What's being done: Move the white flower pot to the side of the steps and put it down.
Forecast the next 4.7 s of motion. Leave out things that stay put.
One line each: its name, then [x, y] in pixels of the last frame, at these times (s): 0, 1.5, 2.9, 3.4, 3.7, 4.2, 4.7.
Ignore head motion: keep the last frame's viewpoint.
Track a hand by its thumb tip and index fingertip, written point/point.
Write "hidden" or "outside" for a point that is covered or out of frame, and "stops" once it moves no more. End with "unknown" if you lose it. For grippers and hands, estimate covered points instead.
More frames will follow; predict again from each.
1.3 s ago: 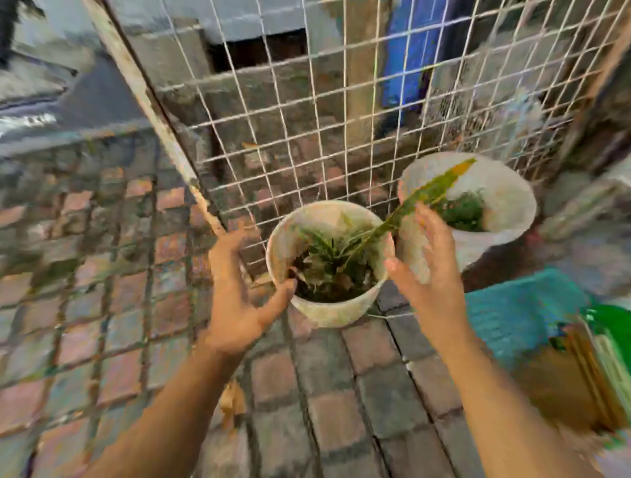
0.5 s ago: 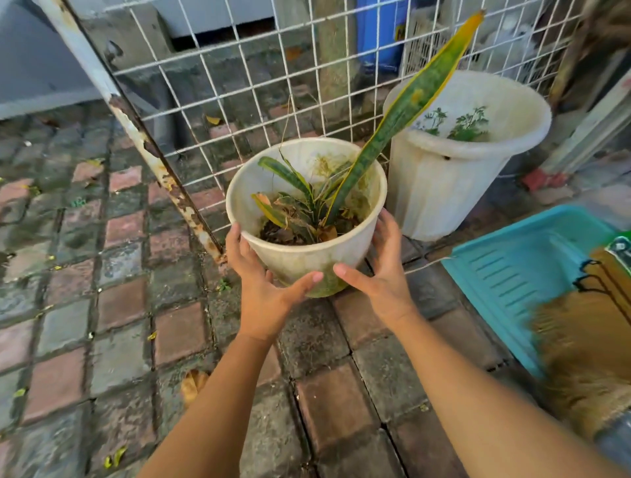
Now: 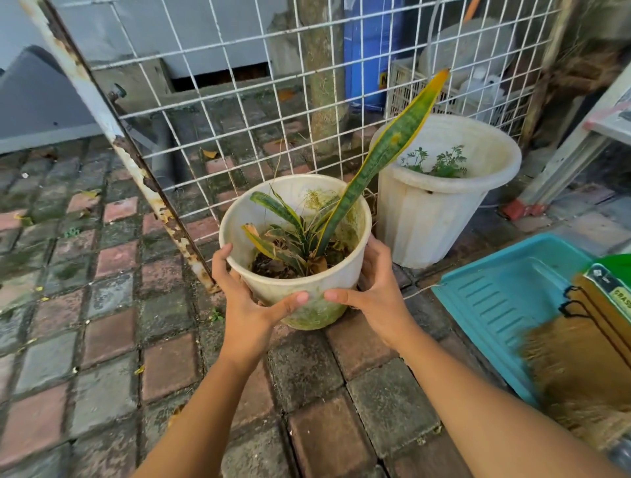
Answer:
white pot with snake plant: [297, 251] hidden hidden hidden hidden hidden outside

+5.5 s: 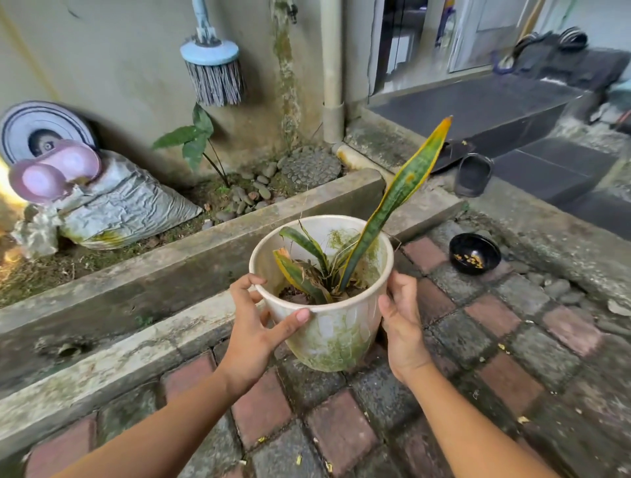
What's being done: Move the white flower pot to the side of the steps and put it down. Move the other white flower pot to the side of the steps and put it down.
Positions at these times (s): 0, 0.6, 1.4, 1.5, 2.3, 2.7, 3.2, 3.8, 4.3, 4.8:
white pot with snake plant: [322, 291] [324, 298] [341, 290] [341, 290] [341, 278] [507, 10] [507, 10] [507, 10] hidden hidden
left hand: [306, 315]/[267, 283] [320, 332]/[274, 311] [329, 325]/[298, 302] [319, 320]/[288, 289] [324, 321]/[291, 291] [303, 235]/[248, 198] unknown
right hand: [376, 298]/[377, 278] [361, 306]/[374, 291] [385, 279]/[384, 269] [384, 281]/[392, 268] [380, 291]/[384, 260] [470, 263]/[443, 217] unknown

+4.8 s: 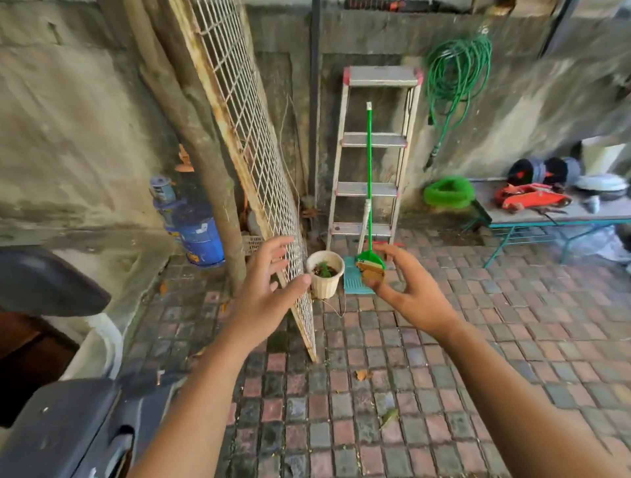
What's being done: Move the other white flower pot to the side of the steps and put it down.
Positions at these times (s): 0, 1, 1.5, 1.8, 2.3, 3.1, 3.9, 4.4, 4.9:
ribbed white pot with small seedlings: [324, 273] [324, 273] [324, 273] [324, 273] [324, 273] [321, 272] [326, 266] [318, 241] [347, 175]
left hand: [309, 275]/[296, 236] [356, 210]/[339, 201] [351, 248]/[333, 247] [351, 271]/[330, 272] [341, 279]/[325, 284] [336, 282]/[324, 284] [336, 279]/[324, 276] [333, 250]/[316, 252] [367, 180]/[344, 180]
right hand: [367, 283]/[368, 250] [386, 200]/[381, 192] [366, 237]/[361, 230] [352, 264]/[347, 256] [342, 278]/[335, 265] [336, 282]/[332, 266] [341, 276]/[330, 262] [333, 248]/[325, 230] [370, 181]/[354, 156]

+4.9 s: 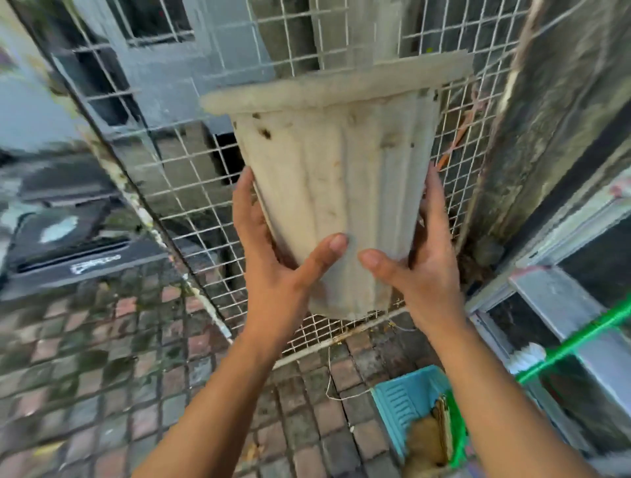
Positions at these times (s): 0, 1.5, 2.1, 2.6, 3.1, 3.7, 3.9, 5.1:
ribbed white pot with small seedlings: [340, 187] hidden hidden hidden hidden hidden outside outside

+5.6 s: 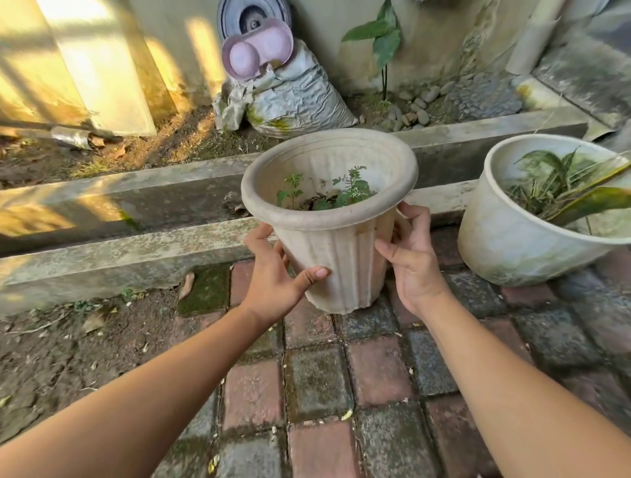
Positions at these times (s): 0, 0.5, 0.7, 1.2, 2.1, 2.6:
ribbed white pot with small seedlings: [330, 219] [343, 227] [341, 221] [343, 219] [352, 219] [358, 218]
left hand: [333, 263]/[282, 223] [338, 284]/[288, 241] [321, 278]/[282, 235] [335, 278]/[293, 242] [297, 209]/[280, 162] [327, 215]/[312, 191]
right hand: [374, 246]/[394, 213] [377, 256]/[400, 232] [375, 267]/[396, 233] [378, 263]/[396, 228] [413, 203]/[423, 164] [426, 197]/[423, 161]

